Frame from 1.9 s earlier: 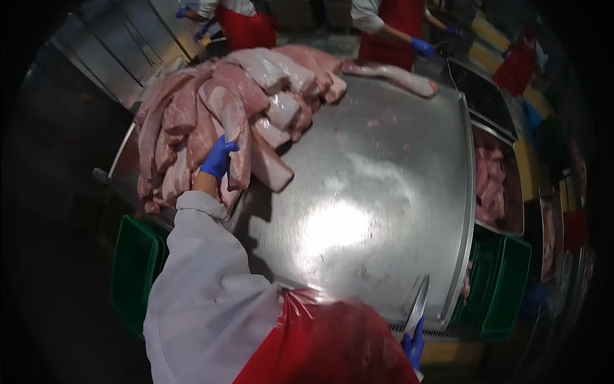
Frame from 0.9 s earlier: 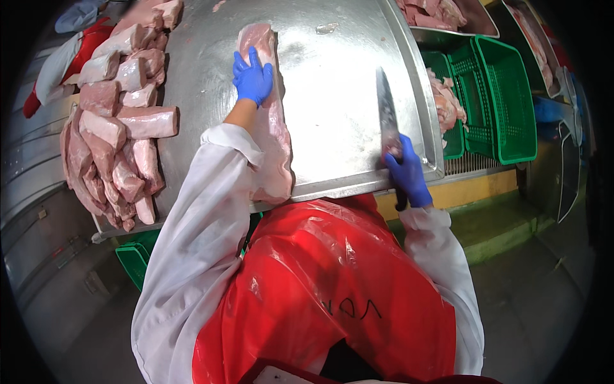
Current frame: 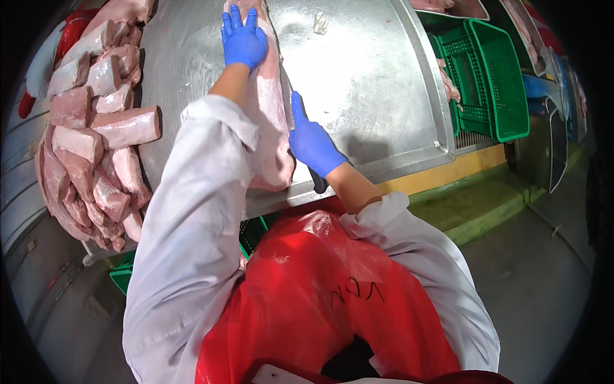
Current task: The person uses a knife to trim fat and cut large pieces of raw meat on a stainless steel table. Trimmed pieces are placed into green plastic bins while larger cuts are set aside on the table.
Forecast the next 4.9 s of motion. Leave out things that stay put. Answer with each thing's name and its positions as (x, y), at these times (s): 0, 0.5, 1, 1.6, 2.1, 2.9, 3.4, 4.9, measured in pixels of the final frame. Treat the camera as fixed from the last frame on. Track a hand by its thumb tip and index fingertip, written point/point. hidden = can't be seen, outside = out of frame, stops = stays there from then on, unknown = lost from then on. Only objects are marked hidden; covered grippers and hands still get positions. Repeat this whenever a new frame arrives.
large knife with black handle: (296, 120) (288, 138) (364, 203) (402, 134) (377, 92) (439, 126) (417, 125) (282, 10)
long raw pork loin: (267, 86) (259, 92) (207, 68) (215, 78) (214, 68) (259, 110) (222, 102) (273, 74)
thin meat trimming: hidden hidden (255, 42) (214, 197) hidden hidden hidden hidden
left hand: (252, 23)/(250, 9) (257, 92)/(253, 69) (244, 70)/(244, 49) (202, 221)/(202, 217) (221, 83)/(186, 68) (287, 121)/(268, 85) (214, 71)/(193, 63) (267, 37)/(251, 17)
right hand: (294, 131)/(300, 91) (288, 148)/(292, 112) (367, 223)/(374, 183) (409, 155)/(409, 112) (391, 112)/(382, 66) (435, 141)/(445, 104) (413, 136)/(425, 104) (271, 10)/outside

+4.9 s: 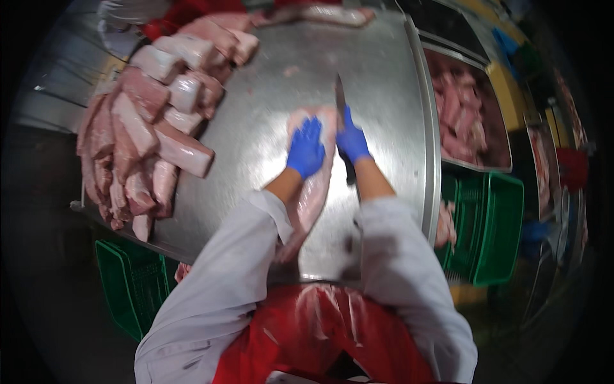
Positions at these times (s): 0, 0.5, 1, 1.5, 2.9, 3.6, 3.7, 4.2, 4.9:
large knife with black handle: (343, 128) (344, 134) (339, 143) (334, 178) (317, 296) (419, 279) (411, 269) (396, 226) (429, 231)
long raw pork loin: (313, 178) (313, 179) (313, 181) (310, 184) (299, 163) (333, 198) (334, 204) (334, 198) (321, 180)
left hand: (322, 146)/(318, 122) (321, 143)/(318, 119) (321, 141)/(319, 118) (315, 166)/(316, 140) (304, 166)/(293, 139) (323, 232)/(321, 218) (327, 231)/(327, 207) (305, 181)/(310, 162) (326, 183)/(313, 151)
right hand: (335, 125)/(348, 105) (339, 130)/(350, 112) (338, 152)/(346, 125) (333, 179)/(342, 151) (324, 305)/(329, 279) (409, 289)/(432, 266) (401, 277)/(425, 251) (390, 233)/(413, 206) (415, 239)/(439, 223)

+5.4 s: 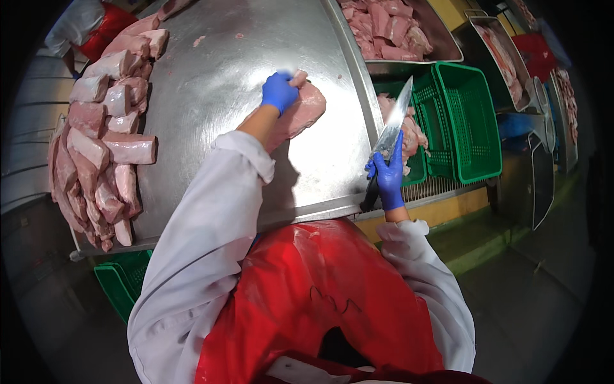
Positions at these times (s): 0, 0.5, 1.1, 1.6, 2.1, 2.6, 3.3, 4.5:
large knife with black handle: (387, 144) (315, 90) (329, 102) (311, 135) (299, 123) (292, 103) (279, 114) (253, 128)
long raw pork loin: (281, 132) (262, 135) (268, 138) (266, 137) (261, 140) (258, 137) (252, 140) (246, 141)
strip of fatty meat trimming: hidden hidden hidden hidden (284, 85) (283, 79) (265, 79) (232, 113)
left hand: (296, 88)/(290, 84) (282, 80)/(280, 79) (300, 89)/(297, 86) (294, 90)/(290, 92) (286, 83)/(283, 84) (283, 78)/(281, 77) (266, 64)/(264, 63) (226, 108)/(228, 98)
right hand: (374, 155)/(398, 135) (314, 96)/(327, 64) (322, 108)/(340, 82) (309, 134)/(314, 105) (298, 123)/(298, 93) (300, 116)/(291, 84) (300, 130)/(279, 105) (257, 133)/(243, 112)

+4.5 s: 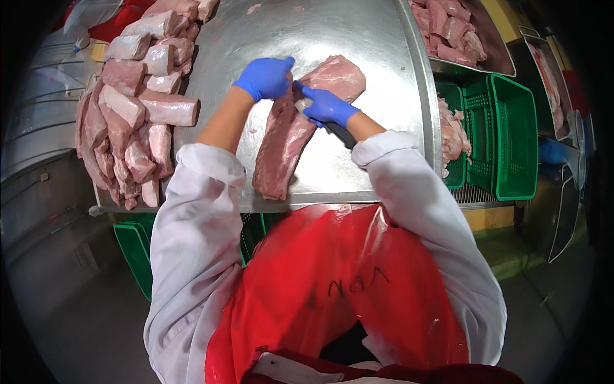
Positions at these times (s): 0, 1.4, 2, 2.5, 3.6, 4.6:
large knife with black handle: (307, 106) (343, 125) (300, 126) (275, 141) (301, 125) (282, 164)
strip of fatty meat trimming: (287, 86) (191, 238) hidden hidden hidden hidden
left hand: (281, 81)/(284, 71) (189, 239)/(177, 235) (266, 128)/(262, 133) (260, 132)/(258, 129) (252, 174)/(244, 171) (263, 155)/(264, 159)
right hand: (311, 111)/(299, 88) (344, 138)/(340, 103) (298, 136)/(301, 103) (277, 149)/(263, 123) (301, 130)/(291, 100) (291, 175)/(277, 149)

